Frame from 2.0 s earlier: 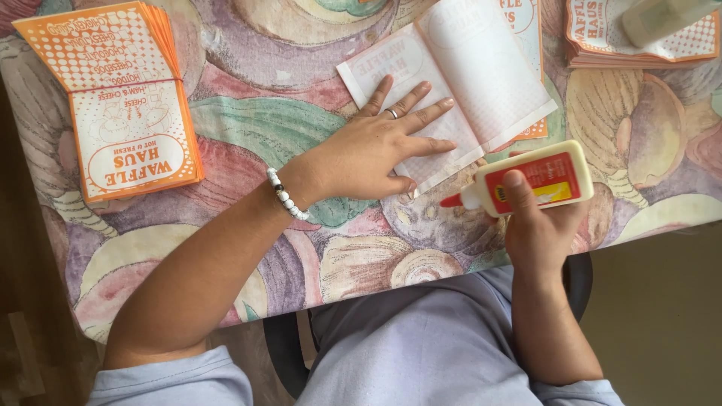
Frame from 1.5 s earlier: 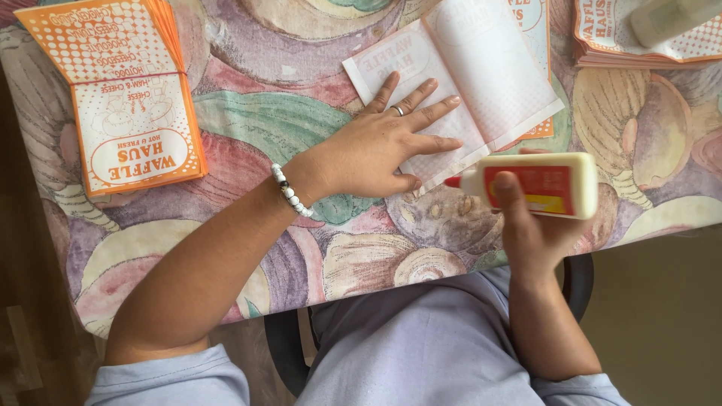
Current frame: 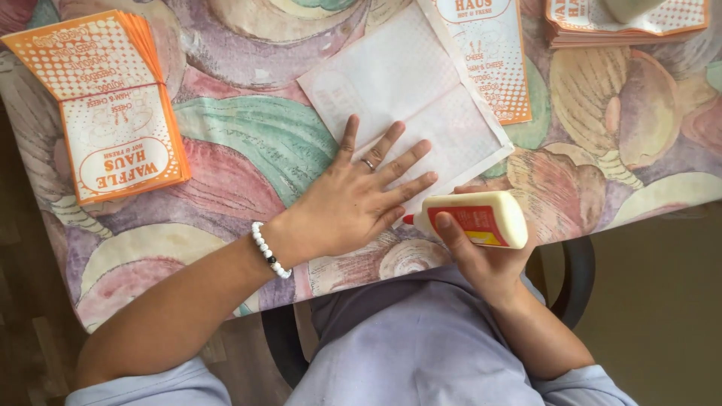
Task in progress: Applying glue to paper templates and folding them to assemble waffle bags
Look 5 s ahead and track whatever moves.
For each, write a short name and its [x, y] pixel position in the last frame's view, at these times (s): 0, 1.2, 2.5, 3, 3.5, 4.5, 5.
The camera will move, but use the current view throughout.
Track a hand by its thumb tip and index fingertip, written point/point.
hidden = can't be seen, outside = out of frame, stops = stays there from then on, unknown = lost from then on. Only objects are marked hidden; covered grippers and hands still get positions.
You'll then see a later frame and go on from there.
white glue bottle with red nozzle: [472, 219] [512, 204] [513, 197] [559, 175] [656, 140] [640, 151] [640, 151]
orange and white waffle bag template: [406, 118] [404, 117] [406, 118] [404, 116] [404, 118] [431, 147] [431, 146]
left hand: [411, 211]/[441, 174] [406, 213]/[440, 174] [405, 212]/[439, 175] [406, 212]/[439, 172] [405, 213]/[436, 177] [393, 216]/[430, 222] [393, 217]/[429, 223]
right hand: [445, 214]/[462, 198] [492, 187]/[513, 180] [500, 182]/[526, 174] [547, 151]/[562, 155] [679, 134]/[672, 110] [462, 152]/[493, 109] [452, 156]/[474, 81]

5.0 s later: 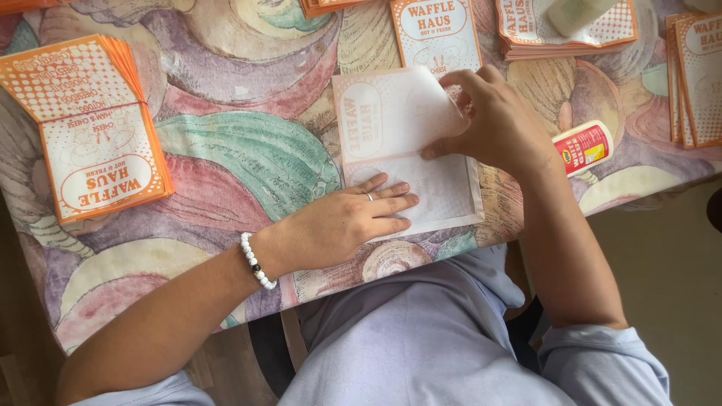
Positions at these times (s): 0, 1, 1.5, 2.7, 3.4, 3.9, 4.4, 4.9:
orange and white waffle bag template: [406, 152] [480, 224] [487, 178] [481, 191] [494, 184] [480, 185] [476, 197] [491, 177]
left hand: [374, 220]/[409, 224] [460, 204]/[413, 203] [451, 188]/[456, 188] [463, 168]/[463, 157] [462, 166]/[460, 157] [471, 184]/[482, 171] [438, 151]/[444, 122] [442, 156]/[437, 129]
right hand: [426, 161]/[441, 92] [475, 196]/[467, 169] [521, 166]/[593, 78] [524, 175]/[546, 155] [569, 207]/[592, 132] [499, 181]/[496, 182] [505, 184]/[572, 87] [542, 190]/[620, 102]

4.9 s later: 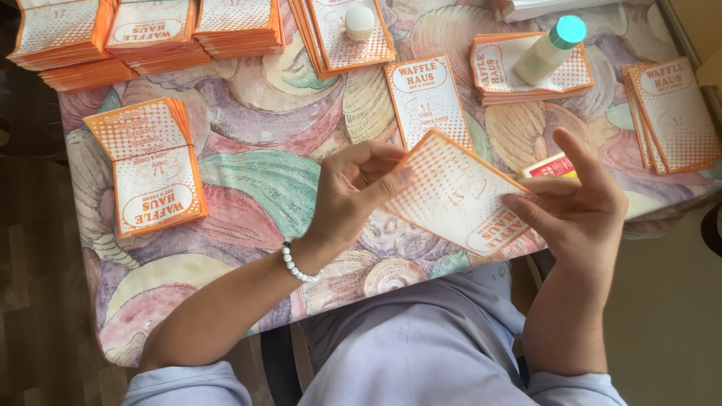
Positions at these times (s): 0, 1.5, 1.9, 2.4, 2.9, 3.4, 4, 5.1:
orange and white waffle bag template: [460, 194] [461, 202] [451, 186] [438, 180] [431, 169] [422, 145] [624, 113] [665, 112]
left hand: [414, 176]/[411, 156] [406, 165]/[405, 157] [407, 165]/[411, 161] [392, 149]/[395, 148] [371, 129]/[372, 125] [347, 116]/[354, 112] [430, 182]/[440, 182] [391, 165]/[413, 153]
right hand: [509, 206]/[560, 132] [534, 182]/[589, 129] [458, 198]/[481, 139] [503, 180]/[508, 184] [506, 176]/[519, 128] [570, 150]/[545, 148] [646, 141]/[653, 95] [437, 180]/[428, 151]

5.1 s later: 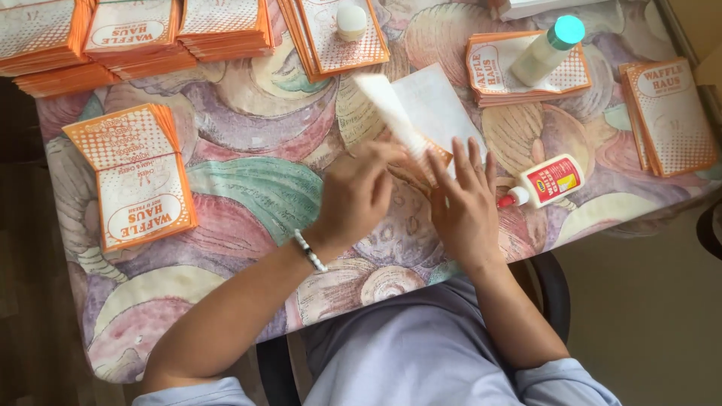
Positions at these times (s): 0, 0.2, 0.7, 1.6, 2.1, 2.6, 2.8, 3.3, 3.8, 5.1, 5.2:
white glue bottle with red nozzle: [549, 182] [549, 182] [549, 182] [613, 173] [427, 237] [404, 232] [388, 246] [384, 248] [383, 247] [428, 229] [430, 228]
orange and white waffle bag template: [423, 122] [401, 156] [391, 174] [379, 178] [368, 178] [358, 176] stops
left hand: [386, 173]/[409, 161] [392, 157]/[412, 141] [380, 212]/[397, 177] [401, 213]/[416, 174] [367, 251]/[402, 209] stops
right hand: [433, 186]/[423, 157] [405, 226]/[376, 203] [451, 215]/[444, 179] [592, 171]/[594, 138] [418, 241]/[427, 215] [415, 228]/[422, 211] [401, 245]/[406, 226] [399, 247]/[407, 232] [400, 246]/[411, 233] [442, 217]/[456, 209] [445, 215]/[460, 207]

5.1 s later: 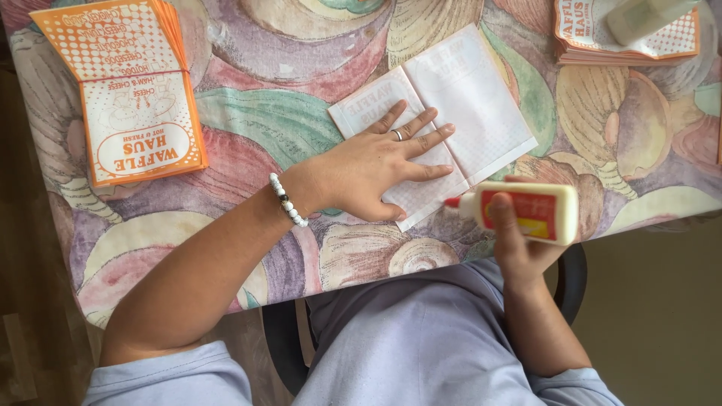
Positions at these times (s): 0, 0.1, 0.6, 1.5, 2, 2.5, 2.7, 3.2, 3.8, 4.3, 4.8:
white glue bottle with red nozzle: [521, 211] [522, 211] [580, 190] [579, 210] [507, 218] [512, 216] [466, 233] [471, 231] [556, 203] [581, 192] [599, 183]
orange and white waffle bag template: [433, 125] [432, 126] [429, 128] [432, 118] [424, 118] stops
left hand: [399, 217]/[452, 172] [400, 217]/[453, 172] [406, 219]/[451, 172] [435, 202]/[463, 164] [421, 209]/[456, 169] stops
right hand: [502, 192]/[517, 184] [506, 190]/[522, 182] [569, 169]/[571, 163] [543, 194]/[564, 182] [470, 206]/[485, 194] [478, 201]/[494, 190] [438, 222]/[453, 207] [444, 220]/[461, 204] [529, 178]/[550, 173] [556, 165]/[573, 163] [569, 157]/[585, 159]

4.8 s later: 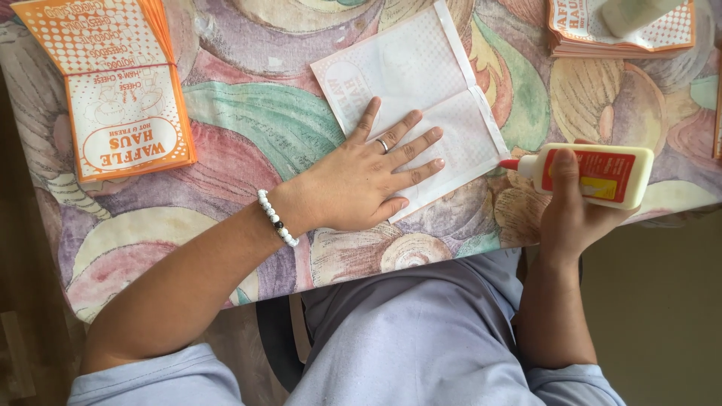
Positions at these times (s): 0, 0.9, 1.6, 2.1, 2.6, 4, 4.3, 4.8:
white glue bottle with red nozzle: [589, 175] [591, 176] [632, 160] [646, 151] stops
orange and white waffle bag template: [411, 111] [410, 111] [421, 131] [427, 137] [444, 162] [540, 174] [552, 165] [574, 166]
left hand: [409, 203]/[444, 163] [409, 203]/[444, 163] [418, 197]/[440, 185] [408, 193]/[437, 201] [446, 273]/[435, 246] [532, 154]/[535, 124] [526, 147]/[533, 129] [525, 154]/[536, 136]
right hand: [560, 149]/[577, 151] [574, 148]/[595, 152] [629, 148]/[621, 153] [462, 130]/[505, 59] [477, 138]/[490, 106] [567, 165]/[696, 80] [575, 162]/[718, 90] [545, 172]/[604, 118]

